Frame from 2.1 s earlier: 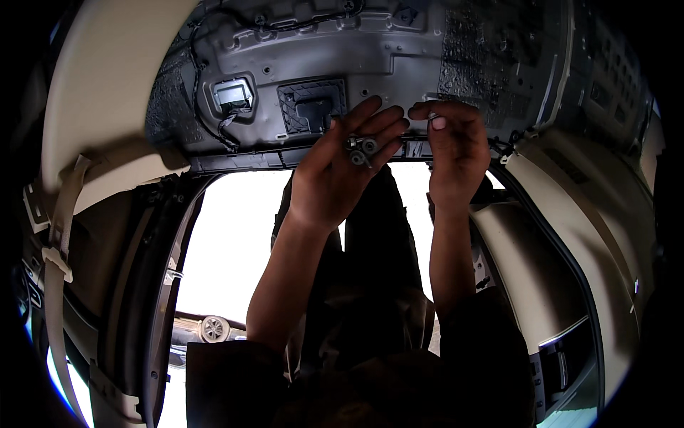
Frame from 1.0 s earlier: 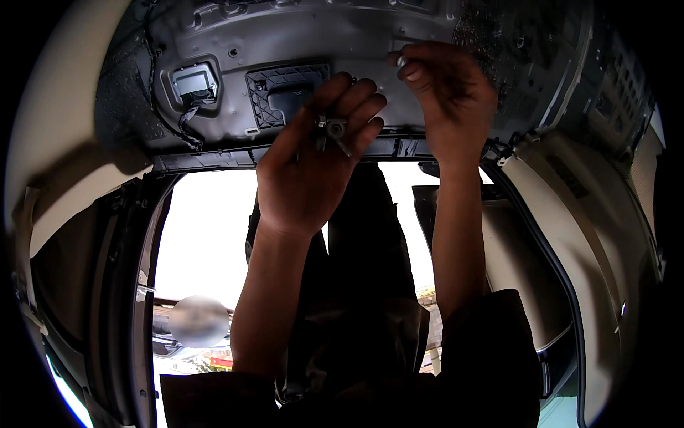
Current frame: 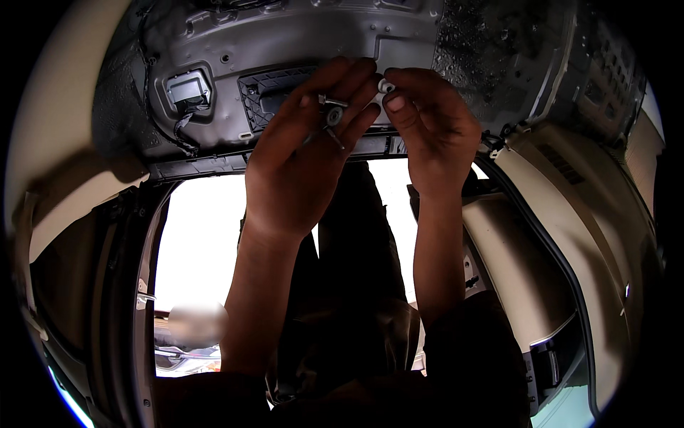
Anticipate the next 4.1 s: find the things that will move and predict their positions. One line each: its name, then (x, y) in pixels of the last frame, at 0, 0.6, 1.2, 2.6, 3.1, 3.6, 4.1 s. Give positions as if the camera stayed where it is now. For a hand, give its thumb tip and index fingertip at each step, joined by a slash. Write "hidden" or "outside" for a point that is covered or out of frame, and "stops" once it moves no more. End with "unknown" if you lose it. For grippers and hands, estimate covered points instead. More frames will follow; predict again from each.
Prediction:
handful of silver bolts and nuts: (333, 114) (336, 151) (343, 158) (324, 166) (332, 164) (331, 159) (326, 142)
silver flange nut: (385, 86) outside hidden hidden hidden hidden hidden
left hand: (298, 98)/(341, 60) (316, 136)/(347, 119) (326, 142)/(358, 128) (310, 151)/(336, 138) (319, 147)/(346, 137) (316, 144)/(343, 133) (296, 123)/(340, 99)
right hand: (389, 91)/(396, 68) (401, 0)/outside (404, 2)/outside (385, 24)/outside (378, 23)/(408, 3) (380, 14)/(404, 14) (365, 123)/(373, 115)

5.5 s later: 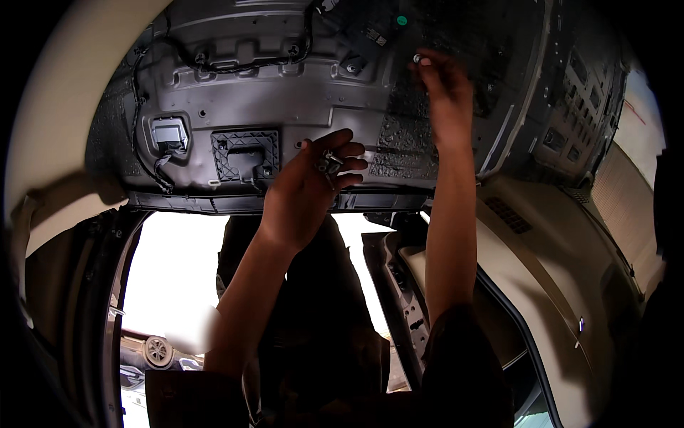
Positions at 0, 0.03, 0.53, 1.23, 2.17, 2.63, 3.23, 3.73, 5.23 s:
handful of silver bolts and nuts: (329, 165) (331, 167) (316, 185) (315, 175) (298, 182) (292, 187) stops
silver flange nut: (417, 58) (417, 51) outside outside outside outside outside hidden hidden
left hand: (302, 140)/(349, 135) (303, 144)/(349, 138) (297, 169)/(329, 162) (292, 160)/(325, 153) (277, 168)/(309, 158) (274, 171)/(305, 164) (270, 174)/(300, 167) stops
right hand: (422, 59)/(418, 52) (420, 52)/(416, 45) outside outside outside outside stops

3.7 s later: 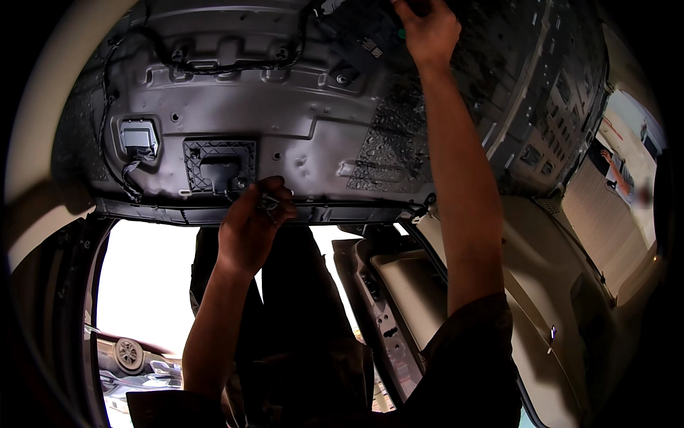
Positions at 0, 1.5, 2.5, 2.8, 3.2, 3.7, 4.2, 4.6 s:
left hand: (248, 189)/(278, 181) (250, 192)/(279, 185) (249, 7)/(234, 58) outside outside stops
right hand: outside outside (391, 0)/outside outside outside outside/(407, 0) outside/(409, 0) outside

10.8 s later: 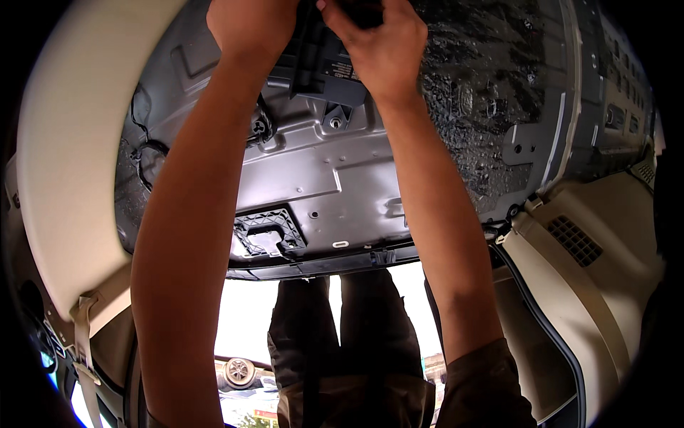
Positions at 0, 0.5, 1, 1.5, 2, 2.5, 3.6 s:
handful of silver bolts and nuts: hidden hidden hidden hidden (200, 404) (200, 419) (182, 368)
silver flange nut: hidden hidden hidden hidden (185, 393) (202, 401) outside
left hand: outside outside (272, 90)/(294, 111) (226, 240)/(254, 245) (145, 373)/(158, 369) (137, 383)/(189, 406) (116, 322)/(169, 352)
right hand: (327, 2)/outside (322, 1)/outside (315, 30)/outside (316, 18)/(343, 2) (231, 393)/(200, 406) (245, 416)/(216, 422) outside

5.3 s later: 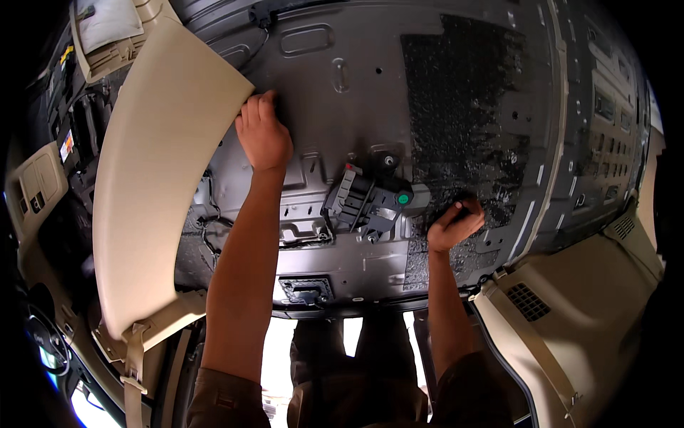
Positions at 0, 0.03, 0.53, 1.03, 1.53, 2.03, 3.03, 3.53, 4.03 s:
silver flange nut: hidden hidden (466, 130) outside outside outside outside outside hidden
right hand: (460, 204)/(464, 200) (460, 204)/(465, 200) (465, 134)/(469, 131) outside outside outside outside stops

